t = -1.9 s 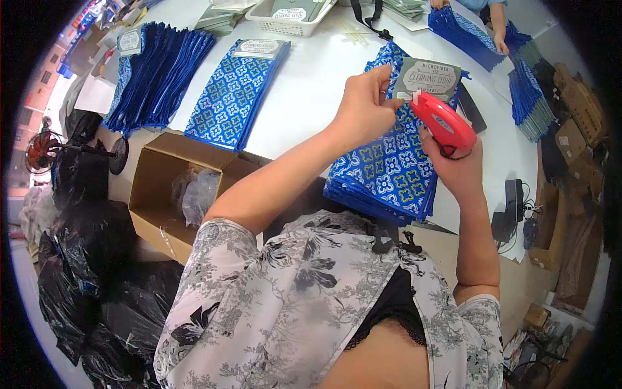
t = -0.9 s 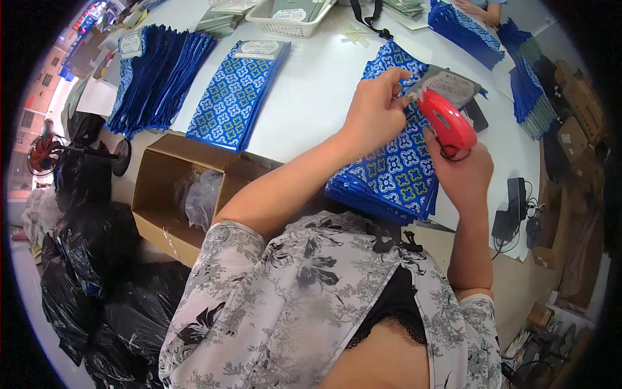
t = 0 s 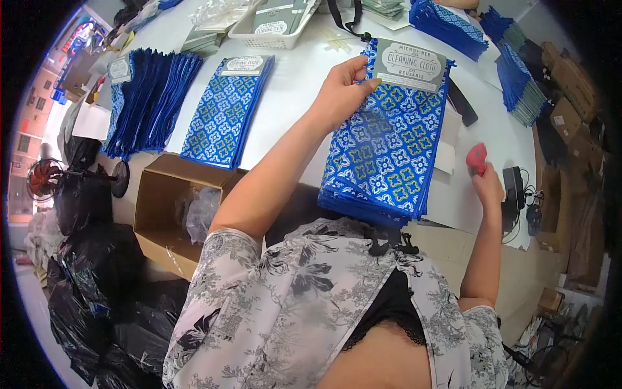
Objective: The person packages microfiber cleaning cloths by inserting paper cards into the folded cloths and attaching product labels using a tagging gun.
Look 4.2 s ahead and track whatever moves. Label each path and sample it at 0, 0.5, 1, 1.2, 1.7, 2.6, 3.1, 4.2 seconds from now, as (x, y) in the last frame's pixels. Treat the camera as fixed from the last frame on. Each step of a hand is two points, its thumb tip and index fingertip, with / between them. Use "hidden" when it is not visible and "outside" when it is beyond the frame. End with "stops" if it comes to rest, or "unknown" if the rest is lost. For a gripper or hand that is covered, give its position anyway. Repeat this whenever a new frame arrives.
blue patterned cloth with label: (387, 136) (401, 133) (423, 109) (407, 146) (399, 150) (394, 186) (397, 196) (397, 196)
left hand: (381, 82)/(384, 64) (393, 81)/(396, 58) (391, 154)/(397, 140) (380, 208)/(381, 209) (374, 211)/(395, 186) (378, 162)/(385, 115) (488, 309)/(502, 299) (490, 356)/(497, 345)
right hand: (471, 171)/(482, 164) (485, 93)/(489, 78) (493, 59)/(479, 47) (448, 74)/(436, 72) (434, 86)/(430, 87) (426, 158)/(415, 137) (287, 143)/(266, 140) (261, 194)/(253, 188)

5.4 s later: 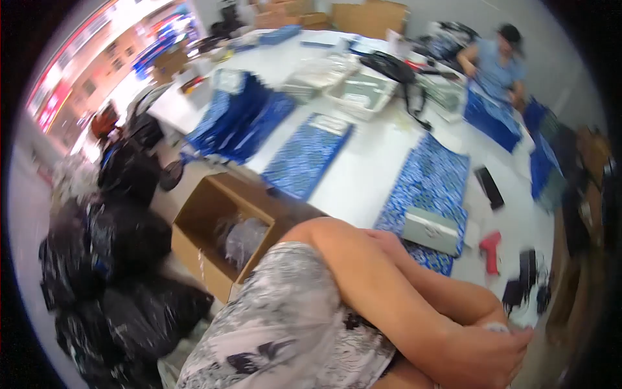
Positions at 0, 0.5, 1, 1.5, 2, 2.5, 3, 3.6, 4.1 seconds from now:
blue patterned cloth: (431, 180) (431, 180) (431, 180) (431, 180) (431, 180) (431, 182) (439, 181) (433, 212) (432, 214)
left hand: (490, 385)/(492, 373) (493, 380)/(502, 365) outside/(488, 381) (492, 375)/(498, 360) (467, 172)/(486, 160) (426, 153)/(417, 147) (447, 146)/(444, 139) (420, 207)/(427, 206) (418, 214)/(422, 215)
right hand: (364, 238)/(355, 238) (356, 248)/(346, 246) (358, 235)/(349, 237) (365, 223)/(354, 226) (424, 215)/(414, 207) (446, 177)/(440, 174) (490, 171)/(488, 162) (467, 242)/(467, 220) (473, 237)/(468, 224)

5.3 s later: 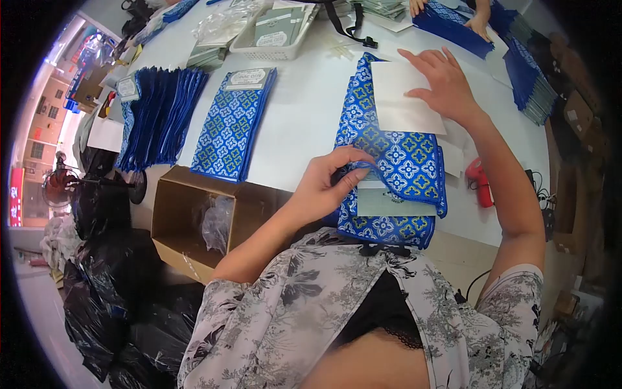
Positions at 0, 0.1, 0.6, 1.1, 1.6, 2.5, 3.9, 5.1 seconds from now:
red tagging gun: (478, 179) (478, 179) (478, 179) (478, 179) (478, 179) (478, 179) (478, 179) (446, 129)
blue patterned cloth: (400, 160) (402, 156) (400, 107) (406, 107) (397, 106) (390, 129) (398, 122) (385, 123)
gray-green paper label card: (406, 97) (410, 91) (408, 34) (436, 36) (427, 45) (410, 95) (400, 86) (396, 85)
left hand: (363, 173)/(372, 167) (365, 163)/(371, 157) (377, 69)/(365, 62) (376, 64)/(372, 60) (382, 61)/(381, 48) (362, 80)/(378, 81) (367, 90)/(365, 84) (368, 97)/(371, 80)
right hand: (416, 90)/(404, 54) (426, 72)/(423, 45) (452, 51)/(448, 37) (450, 58)/(450, 37) (435, 81)/(436, 64) (442, 99)/(424, 85) (507, 134)/(505, 125) (417, 150)/(424, 126)

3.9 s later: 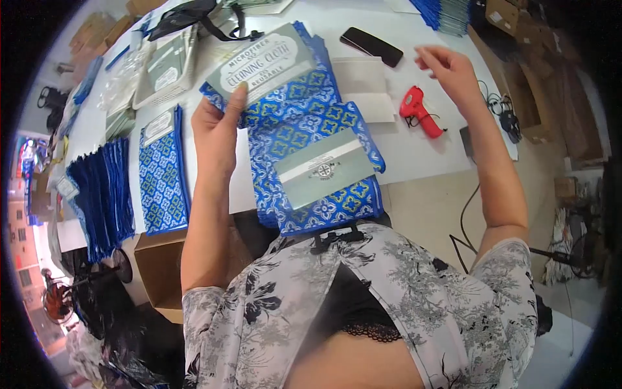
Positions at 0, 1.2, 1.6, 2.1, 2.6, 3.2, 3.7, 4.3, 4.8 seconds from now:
red tagging gun: (418, 109) (322, 88) (291, 99) (294, 96) (291, 98) (353, 52) (351, 17) (352, 33) (366, 88)
blue patterned cloth: (290, 101) (275, 107) (268, 115) (266, 121) (269, 125) (278, 108) (285, 100) (293, 114) (298, 112)
gray-green paper label card: (260, 68) (268, 61) (262, 62) (257, 62) (265, 62) (253, 62) (272, 59) (289, 87) (284, 86)
left hand: (242, 87)/(242, 82) (246, 94)/(244, 76) (247, 100)/(240, 76) (244, 104)/(232, 96) (252, 110)/(239, 96) (242, 98)/(232, 84) (248, 91)/(242, 70) (299, 86)/(299, 65) (292, 82)/(294, 67)
right hand: (422, 55)/(417, 47) (309, 121)/(305, 92) (290, 125)/(291, 106) (288, 122)/(289, 99) (285, 118)/(290, 89) (331, 77)/(329, 57) (313, 46)/(324, 29) (316, 56)/(323, 42) (353, 107)/(356, 92)

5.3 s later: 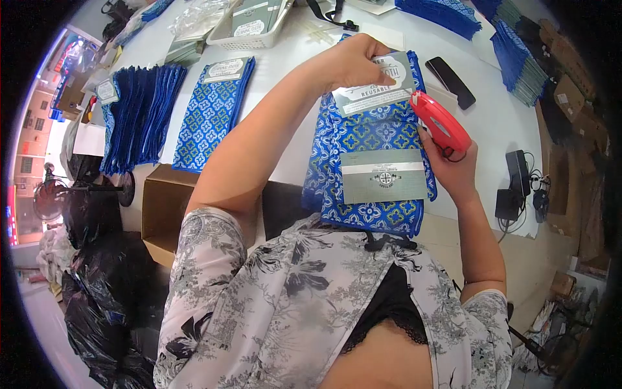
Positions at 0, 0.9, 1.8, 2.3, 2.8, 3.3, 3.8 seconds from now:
red tagging gun: (440, 123) (436, 122) (463, 132) (471, 144) stops
blue patterned cloth with label: (380, 181) (380, 181) (380, 181) (380, 181) (377, 212) (367, 209) (351, 211)
blue patterned cloth: (379, 116) (377, 118) (376, 109) (385, 138) (374, 139) (368, 146) (356, 174)
gray-green paper label card: (375, 87) (375, 90) (381, 69) (395, 181) (383, 178) (373, 171) (361, 150)
left hand: (389, 85)/(395, 73) (389, 88)/(392, 76) (377, 78)/(377, 55) (375, 214)/(396, 160) (348, 200)/(371, 159) (316, 224)/(319, 181) (285, 205)/(301, 197)
right hand: (421, 134)/(427, 128) (415, 132)/(421, 127) (442, 133)/(447, 125) (471, 157)/(484, 147) (412, 217)/(394, 165) (404, 183)/(381, 150) (401, 168)/(382, 140)

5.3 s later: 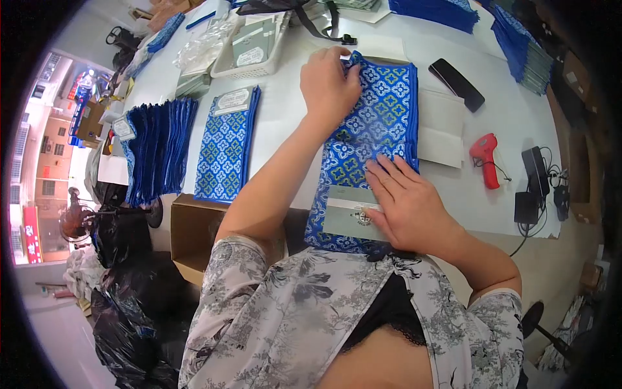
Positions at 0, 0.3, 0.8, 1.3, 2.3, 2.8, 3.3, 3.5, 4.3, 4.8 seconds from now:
blue patterned cloth: (377, 112) (387, 108) (375, 179) (377, 177) (367, 177) (353, 146) (357, 104) (358, 105) (363, 103) (355, 105)
gray-green paper label card: (440, 128) (440, 128) (440, 128) (441, 124) (368, 109) (365, 53) (338, 37) (342, 39) (367, 34) (362, 29)
left hand: (358, 67)/(347, 58) (362, 88)/(365, 80) (333, 180)/(337, 170) (332, 186)/(338, 178) (327, 182)/(329, 172) (321, 128)/(323, 119) (325, 59)/(315, 53) (331, 60)/(325, 57) (337, 63)/(329, 54) (326, 67)/(317, 44)
right hand: (370, 214)/(370, 175) (372, 211)/(373, 174) (464, 138)/(464, 116) (447, 156)/(439, 141) (380, 106)/(364, 68) (383, 45)/(379, 24) (374, 23)/(363, 15) (374, 31)/(362, 20) (418, 32)/(411, 22) (399, 37)/(396, 23)

